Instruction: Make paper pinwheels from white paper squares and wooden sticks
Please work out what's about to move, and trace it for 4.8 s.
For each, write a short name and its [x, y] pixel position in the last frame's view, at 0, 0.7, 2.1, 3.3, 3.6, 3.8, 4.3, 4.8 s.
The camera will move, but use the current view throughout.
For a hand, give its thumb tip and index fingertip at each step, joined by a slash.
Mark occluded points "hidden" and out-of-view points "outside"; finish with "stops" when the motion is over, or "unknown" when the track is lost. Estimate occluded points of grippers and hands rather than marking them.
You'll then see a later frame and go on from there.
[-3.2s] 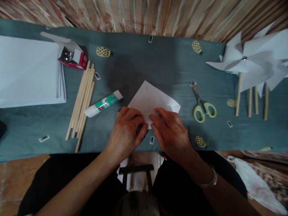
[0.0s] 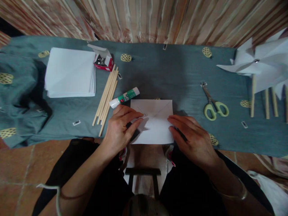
green and white glue stick: [126, 97] [146, 98] [168, 110] [169, 112] stops
white glue stick cap: [114, 103] [128, 106] [141, 120] [141, 121] stops
left hand: [140, 118]/[143, 116] [133, 109]/[134, 101] [162, 119]/[158, 113] [160, 121]/[156, 115] stops
right hand: [171, 129]/[165, 121] [151, 110]/[150, 104] [177, 104]/[173, 106] [176, 107]/[173, 109] stops

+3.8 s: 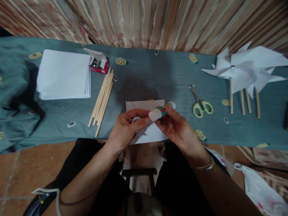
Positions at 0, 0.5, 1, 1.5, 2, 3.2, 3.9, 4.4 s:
green and white glue stick: [162, 111] [163, 112] [163, 112] [163, 112] [163, 112] [174, 116] [178, 114] [170, 112]
white glue stick cap: [136, 120] [137, 121] [137, 121] [137, 121] [137, 121] hidden hidden [145, 117]
left hand: [154, 120]/[150, 115] [154, 121]/[150, 116] [155, 121]/[150, 115] [153, 122]/[150, 116] [154, 123]/[151, 116] [146, 118]/[145, 122] [143, 120]/[142, 122] [152, 123]/[147, 114]
right hand: [167, 105]/[165, 109] [167, 106]/[165, 110] [167, 107]/[166, 110] [167, 107]/[164, 111] [167, 107]/[165, 111] [173, 112]/[172, 116] [179, 109]/[179, 113] [169, 112]/[169, 109]

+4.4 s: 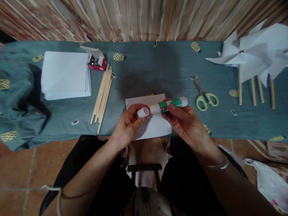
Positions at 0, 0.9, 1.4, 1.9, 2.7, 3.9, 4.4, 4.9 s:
white paper square with diagonal cuts: [147, 119] [147, 119] [147, 119] [147, 116] [153, 115] [151, 113] stops
green and white glue stick: [168, 106] [160, 109] [140, 104] [93, 100] [90, 96] stops
white glue stick cap: [143, 112] [145, 115] [125, 111] [85, 110] [81, 105] stops
left hand: [151, 118]/[146, 109] [146, 121]/[148, 109] [132, 113]/[131, 105] [93, 111]/[83, 98] [145, 127]/[149, 126] [142, 120]/[144, 123] stops
right hand: [168, 105]/[168, 103] [158, 108]/[159, 108] [149, 111]/[151, 107] [149, 137]/[147, 129] [172, 130]/[160, 122] [161, 125]/[149, 114] [160, 124]/[151, 115] [160, 123]/[153, 114]

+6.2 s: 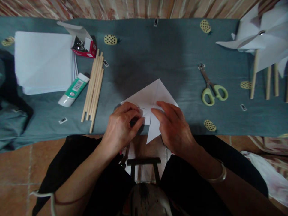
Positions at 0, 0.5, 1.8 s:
left hand: [142, 118]/[142, 120] [142, 118]/[142, 120] [144, 118]/[152, 114]
right hand: [162, 122]/[152, 111] [159, 120]/[148, 112] [182, 118]/[179, 102]

